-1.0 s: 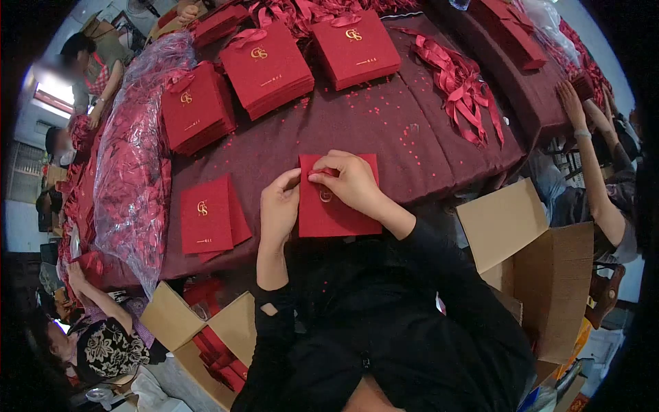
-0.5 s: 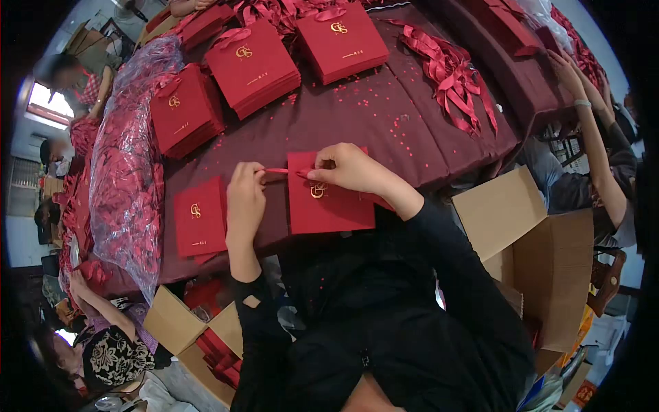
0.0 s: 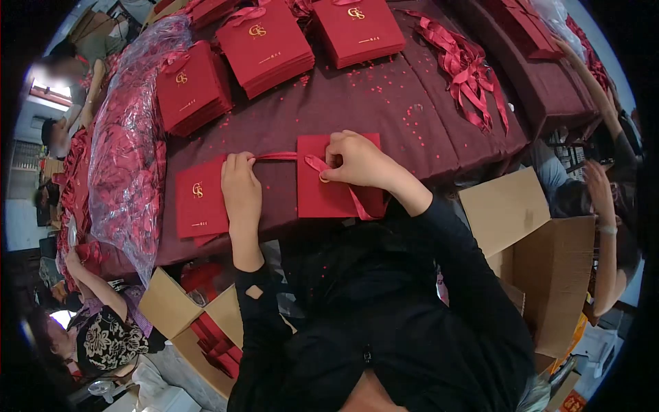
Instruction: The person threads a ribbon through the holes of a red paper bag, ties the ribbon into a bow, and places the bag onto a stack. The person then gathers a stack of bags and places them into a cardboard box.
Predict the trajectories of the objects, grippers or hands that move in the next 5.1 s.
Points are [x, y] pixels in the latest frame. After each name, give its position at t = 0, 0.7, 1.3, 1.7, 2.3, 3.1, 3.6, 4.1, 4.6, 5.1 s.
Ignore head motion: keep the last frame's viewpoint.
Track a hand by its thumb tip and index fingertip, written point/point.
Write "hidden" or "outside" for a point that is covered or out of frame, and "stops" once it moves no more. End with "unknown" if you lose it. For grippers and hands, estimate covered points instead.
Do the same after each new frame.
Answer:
red paper bag with gold logo: [340, 176] [339, 172] [343, 166] [348, 166] [355, 165] [355, 164] [356, 164] [359, 162] [357, 156] [358, 151]
red satin ribbon: [321, 168] [337, 169] [355, 182] [343, 156] [357, 158] [361, 157] [358, 156] [358, 154] [358, 141] [342, 155]
left hand: [250, 160]/[248, 157] [311, 194]/[294, 183] [297, 189]/[293, 182] [306, 193]/[302, 188] [315, 194]/[311, 189] [318, 196]/[312, 187] [320, 194]/[313, 182] [325, 195]/[319, 182] [335, 199]/[334, 185] [300, 178]/[299, 177]
right hand: [327, 177]/[335, 167] [341, 177]/[341, 182] [399, 246]/[385, 259] [362, 160]/[327, 196] [363, 157]/[355, 184] [335, 194]/[336, 185] [335, 190]/[335, 184] [336, 191]/[334, 183] [348, 189]/[351, 183] [342, 181]/[354, 152]

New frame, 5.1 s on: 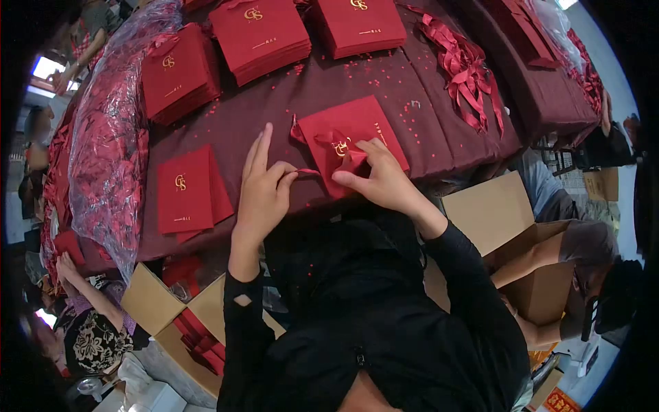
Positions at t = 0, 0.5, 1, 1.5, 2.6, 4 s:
red paper bag with gold logo: [352, 146] [354, 147] [354, 148] [349, 146] [331, 162] [329, 167]
red satin ribbon: [337, 150] [327, 160] [304, 164] [301, 161] [250, 170] [250, 170]
red satin ribbon: hidden hidden hidden hidden [438, 104] [312, 149]
left hand: [290, 172]/[289, 171] [293, 172]/[296, 168] [248, 188]/[254, 179] [246, 193]/[251, 181] [224, 183]/[220, 157] [299, 163]/[289, 152]
right hand: [336, 178]/[349, 148] [353, 145]/[347, 156] [348, 150]/[353, 159] [362, 197]/[347, 158] [436, 89]/[432, 79] [317, 153]/[320, 148]

